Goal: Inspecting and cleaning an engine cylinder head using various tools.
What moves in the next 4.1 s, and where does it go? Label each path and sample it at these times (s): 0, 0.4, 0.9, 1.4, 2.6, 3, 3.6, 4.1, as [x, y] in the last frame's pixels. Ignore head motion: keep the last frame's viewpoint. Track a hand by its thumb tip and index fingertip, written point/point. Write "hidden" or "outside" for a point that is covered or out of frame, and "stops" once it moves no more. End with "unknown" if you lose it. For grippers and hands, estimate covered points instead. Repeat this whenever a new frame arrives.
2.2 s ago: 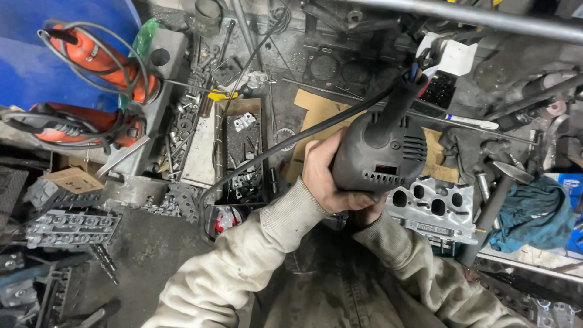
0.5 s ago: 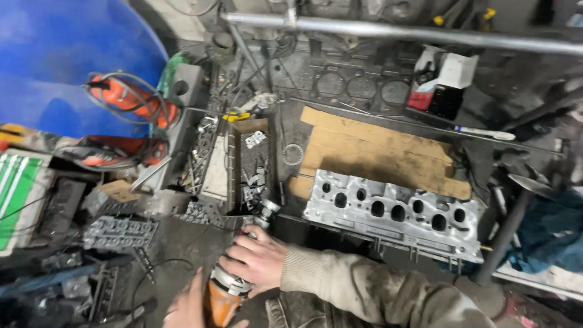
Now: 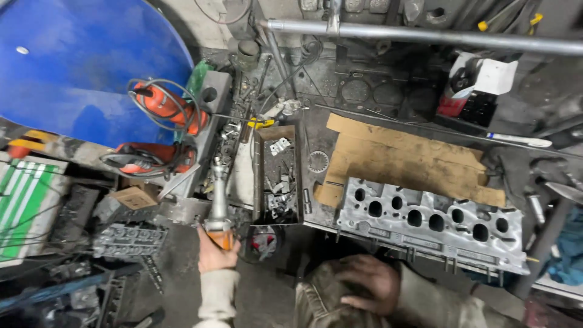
orange and black die grinder: [219, 232] [237, 205] [230, 196] [227, 193] [252, 188] stops
silver aluminium cylinder head: [430, 225] [430, 225] [430, 225] [449, 207] [432, 211] [431, 210] [423, 215] [424, 218]
left hand: [238, 241]/[196, 226] [252, 213]/[214, 197] [244, 204]/[207, 194] [241, 208]/[213, 186] [335, 202]/[323, 206] [335, 204]/[324, 202] [344, 173]/[332, 181] [345, 181]/[331, 179]
right hand: [349, 304]/[340, 278] [490, 295]/[496, 289] [520, 253]/[532, 248] [529, 245]/[521, 247] [491, 242]/[496, 227] [496, 241]/[499, 227] [490, 213]/[490, 221] [487, 226]/[487, 230]

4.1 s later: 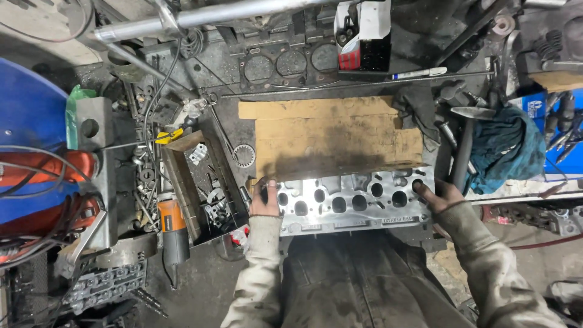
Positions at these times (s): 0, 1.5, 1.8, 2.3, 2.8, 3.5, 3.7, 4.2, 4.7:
silver aluminium cylinder head: [351, 201] [344, 191] [369, 191] [368, 193] [448, 161] stops
red air hose: [547, 242] [547, 242] [547, 242] [547, 242] outside outside outside outside hidden
left hand: [271, 182]/[262, 179] [271, 173]/[260, 166] [317, 188]/[302, 163] [401, 234]/[399, 206] [481, 234]/[457, 205] outside outside outside/[572, 207] outside
right hand: [415, 185]/[420, 185] [425, 166]/[424, 162] [441, 176]/[435, 170] [530, 196]/[520, 187] outside outside outside outside [445, 169]/[453, 160]

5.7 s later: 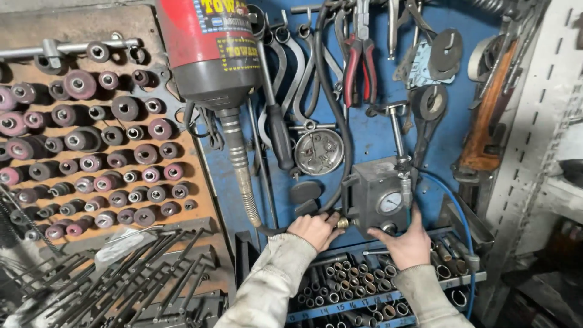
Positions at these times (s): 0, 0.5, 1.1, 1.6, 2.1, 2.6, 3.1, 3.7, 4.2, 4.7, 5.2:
red air hose: [335, 222] [336, 217] [342, 219] outside stops
vacuum tester probe with blue hose: [399, 141] [399, 141] [399, 141] [399, 141] [390, 113] outside outside outside outside outside outside
left hand: [341, 233]/[336, 215] [343, 228]/[337, 210] [348, 230]/[344, 212] outside/[383, 326] outside outside unknown
right hand: [370, 230]/[416, 200] [370, 219]/[408, 192] [386, 227]/[415, 211] [396, 229]/[405, 236] [395, 128]/[409, 123] outside outside outside outside outside outside

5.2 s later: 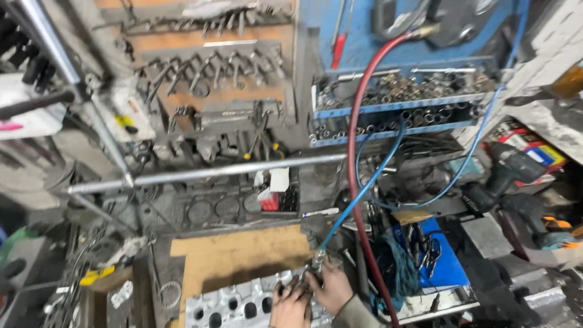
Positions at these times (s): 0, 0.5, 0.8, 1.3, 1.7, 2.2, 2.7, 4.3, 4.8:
vacuum tester probe with blue hose: [316, 264] [315, 260] [310, 278] [322, 270] [308, 270] [305, 262] [306, 262] [294, 263] [292, 254]
left hand: [307, 305]/[310, 290] [307, 305]/[311, 292] [302, 306]/[305, 295] [297, 312]/[304, 296] [299, 310]/[301, 299] [302, 297]/[301, 288] [295, 309]/[296, 294] [289, 308]/[287, 287] unknown
right hand: [308, 275]/[314, 270] [303, 263]/[302, 263] [296, 270]/[300, 277] [306, 263]/[308, 276] [293, 268]/[298, 282] [291, 267]/[296, 280] [291, 265]/[296, 279] [277, 259]/[281, 274] [278, 251]/[285, 267]

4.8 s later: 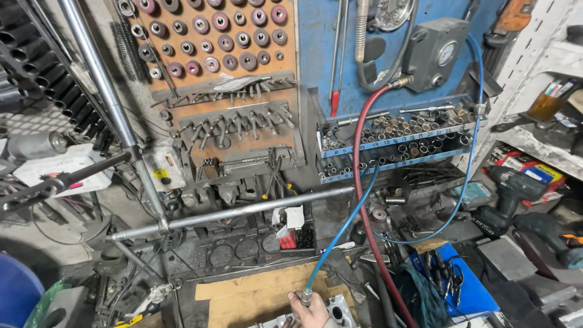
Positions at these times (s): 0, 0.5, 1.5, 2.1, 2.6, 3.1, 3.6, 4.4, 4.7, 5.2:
vacuum tester probe with blue hose: [305, 299] [302, 298] [294, 315] [296, 325] [292, 322] [292, 321] [291, 313] [281, 324] stops
right hand: [290, 295]/[298, 311] [288, 291]/[294, 304] [278, 319]/outside [277, 322]/outside [273, 322]/outside [273, 321]/outside [271, 313]/[281, 326] [262, 326]/outside [258, 327]/outside [259, 326]/outside

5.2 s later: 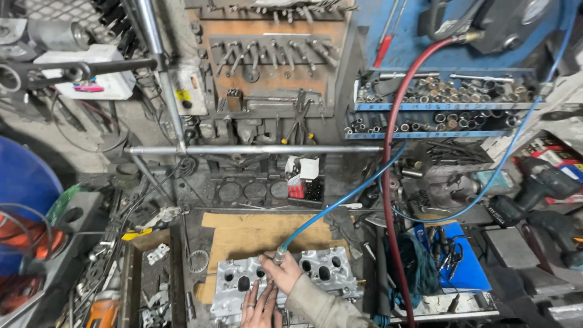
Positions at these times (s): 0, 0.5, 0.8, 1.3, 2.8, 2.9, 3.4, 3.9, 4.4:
vacuum tester probe with blue hose: [278, 259] [274, 260] [273, 257] [263, 247] [260, 250] [258, 252] [251, 227] [244, 259] [248, 268]
left hand: [274, 309]/[274, 287] [272, 302]/[271, 287] [270, 302]/[270, 286] [257, 304]/[252, 283] unknown
right hand: [260, 259]/[265, 270] [257, 261]/[264, 273] [255, 258]/[261, 268] [244, 244]/[254, 256] [243, 254]/[247, 260] [244, 254]/[248, 261] [234, 233]/[242, 243] [224, 261]/[232, 274] [226, 275]/[235, 287]

